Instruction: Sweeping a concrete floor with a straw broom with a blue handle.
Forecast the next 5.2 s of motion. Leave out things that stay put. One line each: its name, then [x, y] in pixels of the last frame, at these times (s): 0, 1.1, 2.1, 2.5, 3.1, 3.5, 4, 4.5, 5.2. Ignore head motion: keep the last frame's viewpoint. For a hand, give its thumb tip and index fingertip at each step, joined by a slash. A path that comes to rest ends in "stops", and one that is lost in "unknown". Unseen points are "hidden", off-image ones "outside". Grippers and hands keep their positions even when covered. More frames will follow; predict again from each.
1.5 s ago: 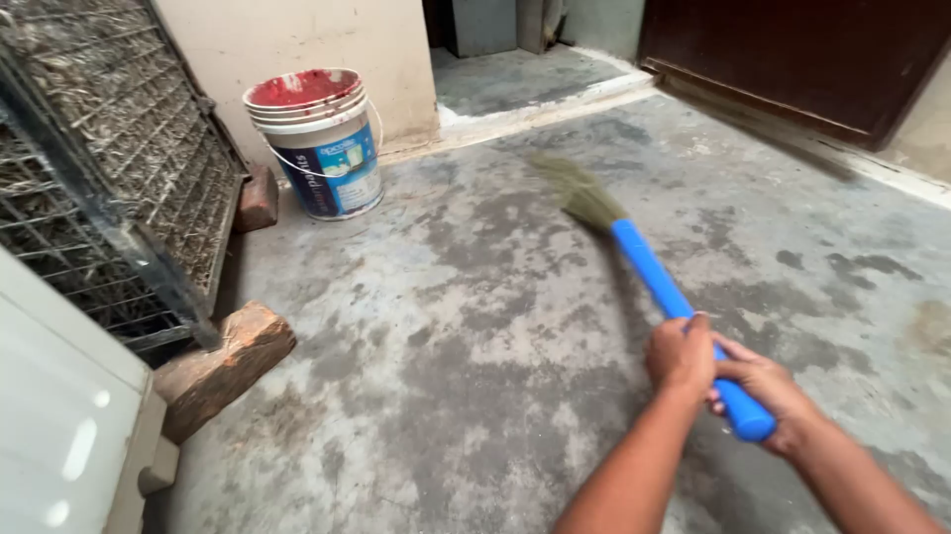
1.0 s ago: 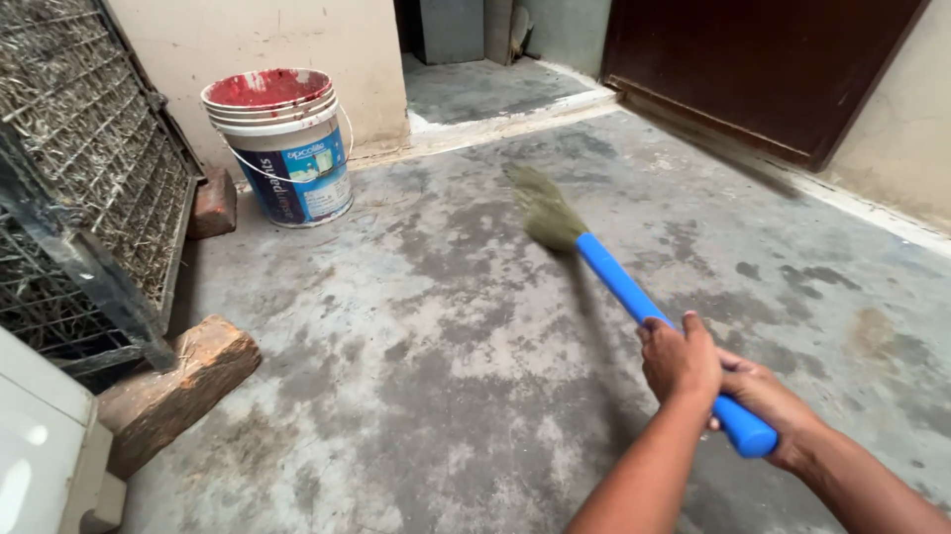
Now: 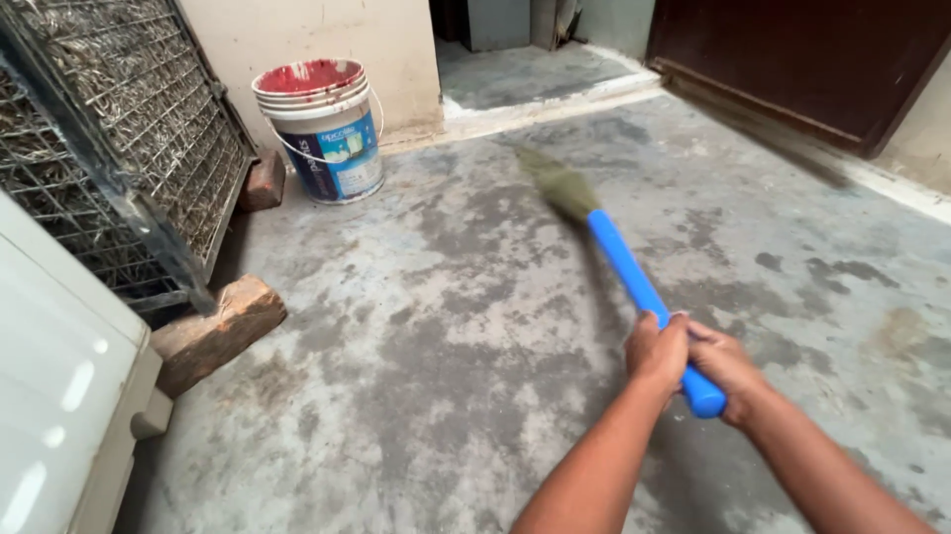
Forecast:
straw broom with blue handle: [618, 252] [637, 223] [582, 207] [613, 192] [647, 191] [654, 212] [618, 201] [676, 188] [670, 183]
left hand: [683, 313]/[667, 321] [680, 280]/[655, 278] [647, 253]/[611, 253] [640, 233]/[607, 236] [663, 220]/[643, 223] [712, 253]/[691, 254] [699, 231]/[664, 237] [706, 228]/[673, 236] [688, 222]/[656, 230]
right hand: [671, 342]/[661, 321] [690, 352]/[690, 305] [647, 307]/[638, 295] [655, 279]/[651, 255] [680, 260]/[673, 244] [716, 287]/[702, 281] [691, 266]/[673, 258] [711, 256]/[705, 242] [696, 251]/[692, 236]

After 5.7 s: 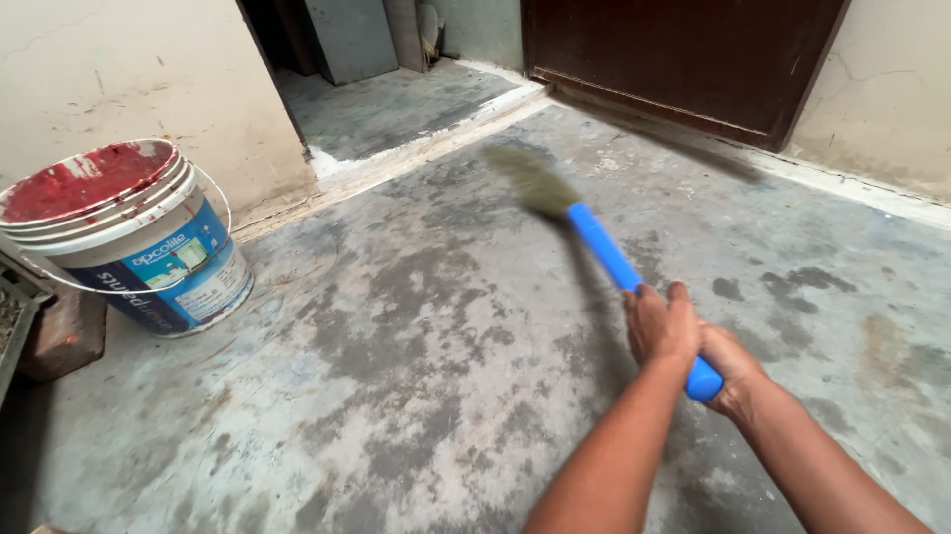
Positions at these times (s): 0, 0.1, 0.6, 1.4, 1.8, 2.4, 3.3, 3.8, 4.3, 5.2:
straw broom with blue handle: [602, 245] [627, 228] [541, 248] [545, 220] [584, 218] [527, 236] [528, 228] [537, 228] [587, 194] [568, 208]
left hand: [674, 282]/[637, 285] [679, 276]/[654, 284] [618, 286]/[580, 292] [590, 248]/[575, 256] [616, 239]/[606, 249] [597, 265]/[567, 274] [590, 246]/[567, 256] [626, 239]/[608, 245] [624, 227]/[608, 234] [615, 269]/[579, 252]
right hand: [674, 332]/[664, 323] [680, 305]/[668, 305] [638, 319]/[616, 319] [608, 274]/[588, 280] [632, 289]/[623, 284] [616, 295]/[595, 282] [610, 286]/[589, 273] [639, 303]/[619, 287] [634, 273]/[625, 253] [608, 257]/[593, 267]

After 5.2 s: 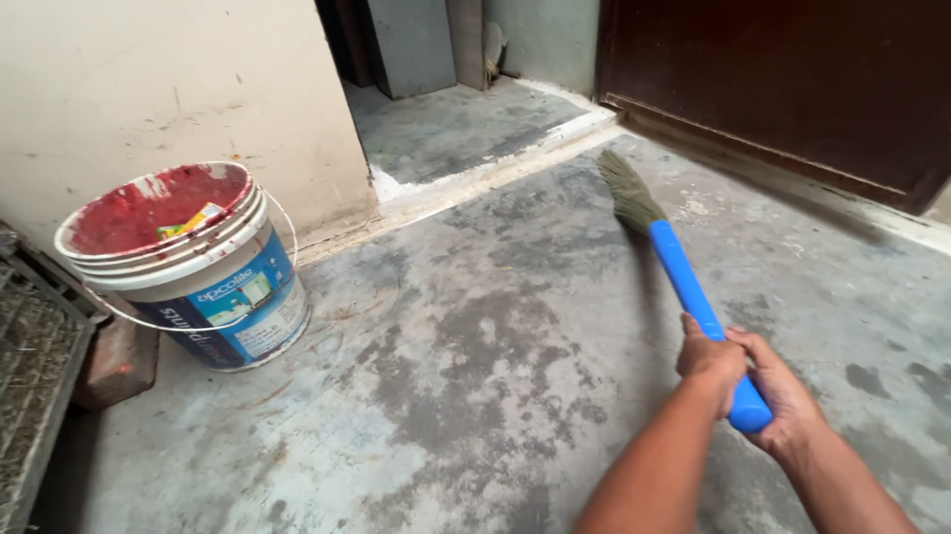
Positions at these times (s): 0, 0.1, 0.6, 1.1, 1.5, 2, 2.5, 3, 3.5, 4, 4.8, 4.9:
straw broom with blue handle: [676, 264] [678, 266] [676, 270] [674, 272] [737, 277] [764, 283] [748, 306] [752, 300] [853, 322] [797, 356] [782, 364] [793, 367]
left hand: [736, 345]/[682, 314] [739, 349]/[680, 315] [709, 357]/[667, 319] [713, 363]/[667, 325] [763, 377]/[718, 334] [792, 352]/[782, 342] [781, 393]/[745, 363] [788, 434]/[741, 381] [865, 466]/[815, 403] [852, 492]/[785, 438] [870, 509]/[787, 439] [886, 516]/[800, 441]
right hand: [729, 330]/[703, 336] [730, 333]/[716, 325] [696, 347]/[689, 330] [700, 356]/[697, 335] [741, 359]/[734, 339] [779, 328]/[772, 359] [781, 383]/[767, 409] [777, 426]/[778, 387] [868, 463]/[871, 416] [835, 498]/[825, 453] [844, 484]/[827, 463] [860, 500]/[846, 466]

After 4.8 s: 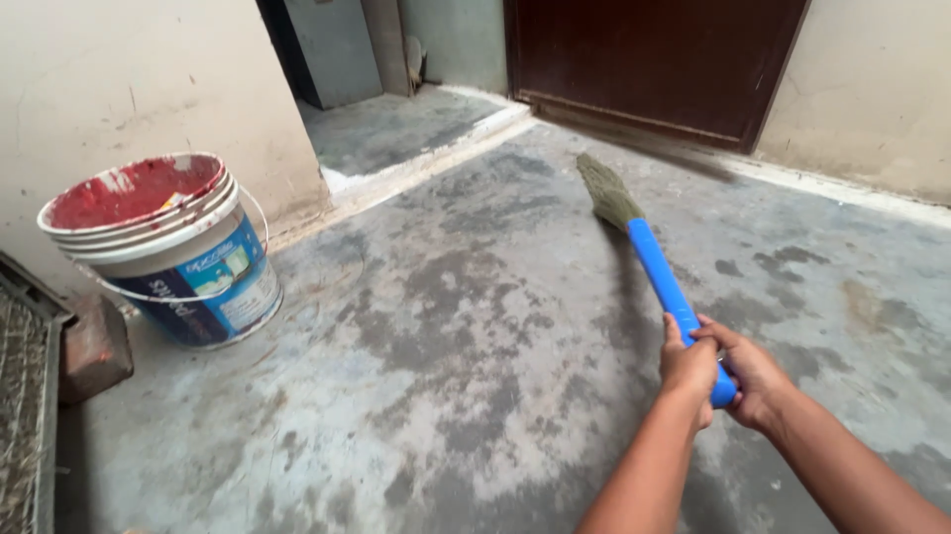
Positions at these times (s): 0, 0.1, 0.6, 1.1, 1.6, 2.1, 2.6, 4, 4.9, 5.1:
straw broom with blue handle: [654, 260] [661, 260] [653, 279] [716, 328] [733, 322] [728, 310] [723, 305] [737, 324] [738, 295] [707, 308]
left hand: [714, 338]/[666, 314] [723, 340]/[674, 313] [748, 398]/[684, 358] [798, 428]/[724, 378] [798, 434]/[734, 382] [791, 426]/[730, 378] [779, 400]/[730, 367] [764, 354]/[766, 373] [785, 384]/[788, 369] [769, 391]/[764, 384]
right hand: [698, 326]/[692, 323] [708, 334]/[702, 321] [726, 389]/[707, 355] [780, 408]/[755, 378] [779, 420]/[765, 380] [757, 405]/[752, 372] [755, 383]/[743, 372] [764, 362]/[740, 377] [775, 401]/[772, 352] [780, 436]/[782, 367]

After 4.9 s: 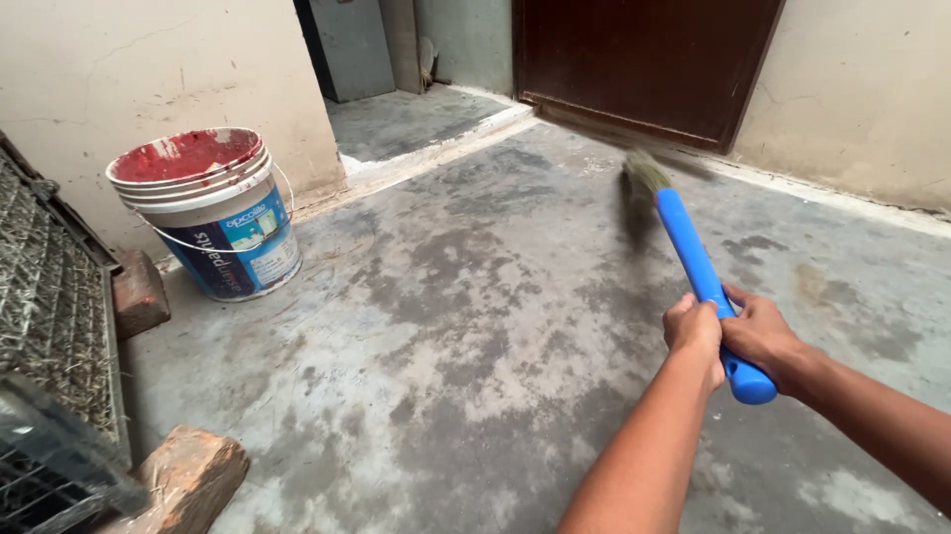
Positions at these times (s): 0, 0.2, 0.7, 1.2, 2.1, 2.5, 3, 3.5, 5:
straw broom with blue handle: [684, 237] [658, 246] [712, 260] [700, 297] [716, 252] [703, 249] [663, 213] [668, 239] [603, 193]
left hand: [714, 305]/[721, 297] [701, 309]/[701, 308] [751, 319]/[758, 324] [764, 365]/[763, 370] [744, 304]/[746, 296] [725, 278]/[732, 290] [661, 250]/[663, 249] [666, 281]/[669, 288] [601, 246]/[608, 254]
right hand: [708, 321]/[712, 288] [707, 343]/[715, 294] [745, 326]/[739, 304] [767, 381]/[767, 349] [732, 292]/[725, 281] [724, 281]/[717, 288] [653, 245]/[655, 254] [650, 262]/[655, 276] [587, 235]/[598, 228]

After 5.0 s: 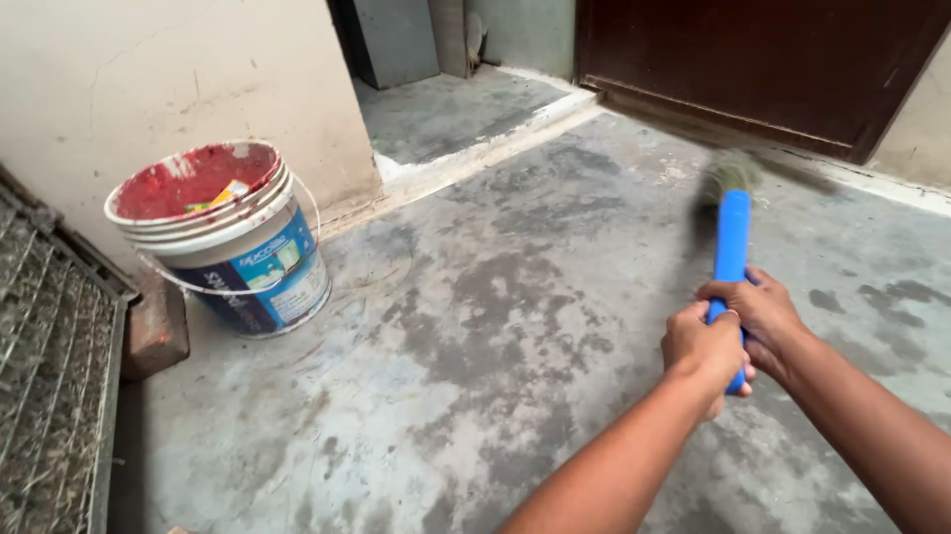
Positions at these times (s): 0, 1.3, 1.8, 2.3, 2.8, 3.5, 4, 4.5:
straw broom with blue handle: [733, 234] [703, 256] [785, 242] [756, 268] [841, 273] [889, 316] [886, 349] [873, 362]
left hand: [732, 314]/[740, 323] [710, 326]/[728, 330] [778, 288]/[786, 306] [762, 318]/[775, 317] [857, 317]/[861, 326] [921, 375]/[909, 357] [925, 458]/[909, 437] [886, 435]/[873, 424]
right hand: [701, 285]/[715, 273] [722, 320]/[733, 298] [785, 310]/[805, 282] [769, 328]/[782, 306] [851, 387]/[880, 341] [943, 427]/[938, 395] [889, 474]/[914, 417] [889, 467]/[910, 433]

